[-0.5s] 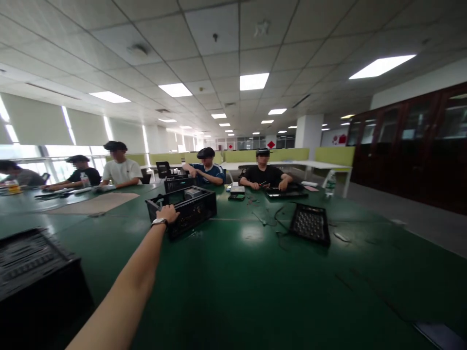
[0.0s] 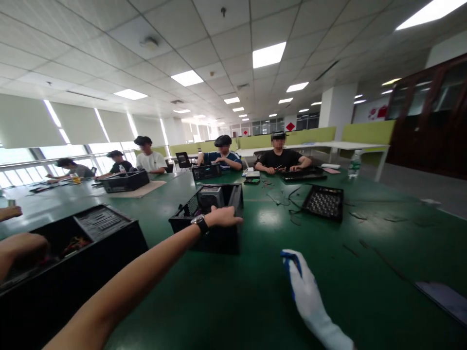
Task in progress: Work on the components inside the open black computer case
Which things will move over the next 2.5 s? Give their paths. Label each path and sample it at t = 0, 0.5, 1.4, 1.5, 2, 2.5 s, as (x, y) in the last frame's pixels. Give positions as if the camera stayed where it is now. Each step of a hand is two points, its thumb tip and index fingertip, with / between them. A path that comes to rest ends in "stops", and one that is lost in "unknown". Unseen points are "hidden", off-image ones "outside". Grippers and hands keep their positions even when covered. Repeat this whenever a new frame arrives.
black computer case with dark fan: (209, 218) (246, 276) (245, 269) (245, 269) (245, 269) (216, 248)
left hand: (243, 218)/(236, 211) (236, 262)/(245, 239) (207, 271)/(227, 242) (214, 267)/(234, 237) (239, 273)/(251, 250) (197, 283)/(208, 263)
right hand: (294, 257)/(284, 250) (276, 242)/(269, 239) unknown

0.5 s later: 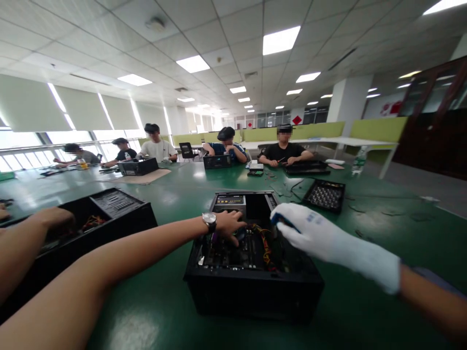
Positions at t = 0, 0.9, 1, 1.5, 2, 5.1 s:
black computer case with dark fan: (250, 255) (248, 250) (248, 250) (248, 250) (222, 231) (67, 232)
black computer case with turquoise fan: (219, 160) (219, 160) (219, 160) (219, 160) (219, 160) (211, 186)
left hand: (240, 243)/(249, 225) (216, 247)/(234, 224) (222, 245)/(240, 221) (243, 252)/(254, 234) (208, 255)/(217, 241) (216, 197)/(217, 188)

